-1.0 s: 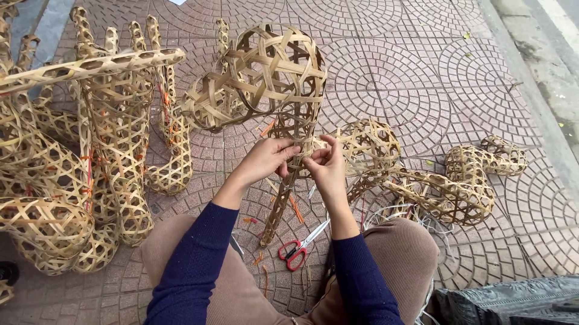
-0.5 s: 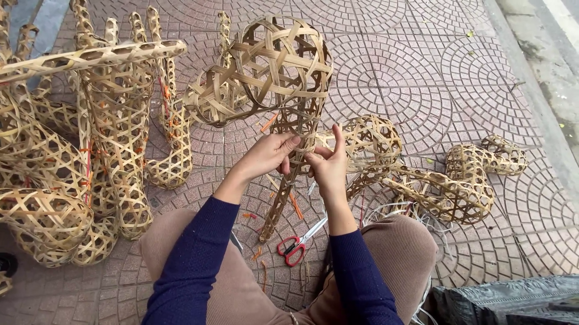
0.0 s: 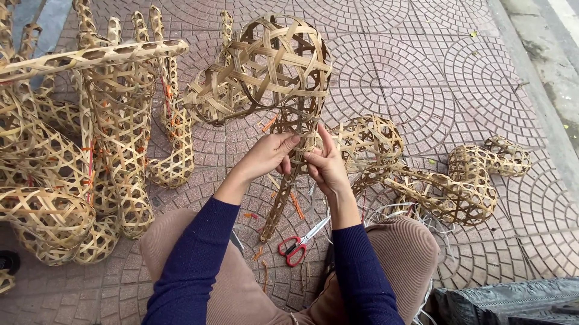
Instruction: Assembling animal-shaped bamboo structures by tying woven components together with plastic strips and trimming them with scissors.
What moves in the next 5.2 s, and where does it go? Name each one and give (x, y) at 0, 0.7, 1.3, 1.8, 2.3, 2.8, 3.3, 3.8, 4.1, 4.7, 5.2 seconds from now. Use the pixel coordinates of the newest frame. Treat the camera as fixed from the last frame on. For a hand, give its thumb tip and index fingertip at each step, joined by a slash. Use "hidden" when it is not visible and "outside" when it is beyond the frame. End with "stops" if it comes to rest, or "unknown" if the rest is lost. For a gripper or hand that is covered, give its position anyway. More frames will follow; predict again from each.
large woven bamboo animal frame: (299, 115) (295, 113) (290, 113) (288, 116) (293, 118) (284, 113) (292, 120) (288, 122) (285, 119) (285, 119) (293, 125)
white plastic tying strip: (303, 150) (298, 148) (289, 152) (301, 160) (297, 157) (295, 156) (292, 168) (293, 167) (292, 166) (292, 161) (303, 159)
left hand: (298, 132)/(299, 142) (291, 135)/(295, 138) (282, 156)/(282, 147) (278, 152)/(281, 153) (283, 172)/(286, 174) (286, 160)/(293, 157) (290, 165)/(294, 163) (284, 164)/(291, 166) (288, 157)/(291, 156) (280, 159)/(285, 154) (294, 172)/(300, 173)
right hand: (306, 153)/(323, 123) (299, 148)/(315, 120) (295, 147)/(310, 119) (308, 170)/(309, 159) (304, 156)/(306, 164) (292, 174)/(293, 180) (304, 164)/(301, 160) (293, 169)/(296, 166) (299, 163)/(294, 151) (304, 161)/(300, 163) (314, 157)/(313, 161)

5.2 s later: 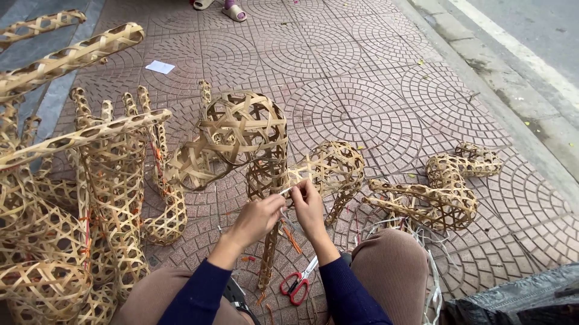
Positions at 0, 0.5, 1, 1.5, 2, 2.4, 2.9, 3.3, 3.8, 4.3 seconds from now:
large woven bamboo animal frame: (270, 164) (271, 157) (262, 154) (257, 153) (256, 151) stops
white plastic tying strip: (284, 192) (280, 195) (277, 196) (281, 190) (269, 191) (266, 183) (265, 182) (264, 187) (269, 182) (259, 190)
left hand: (277, 206)/(284, 206) (274, 196)/(285, 190) (276, 192)/(281, 188) (273, 192)/(279, 187) (270, 191)/(273, 190) (262, 183)/(266, 179) (259, 187)/(264, 174) (265, 197)/(262, 189) (255, 192)/(260, 196) (256, 187)/(259, 193)
right hand: (294, 189)/(294, 193) (284, 196)/(286, 194) (282, 198)/(286, 197) (286, 187)/(279, 193) (278, 199)/(267, 180) (272, 186)/(268, 185) (270, 188)/(265, 186) (268, 188)/(264, 188) (278, 171)/(280, 172) (266, 243)/(262, 238)

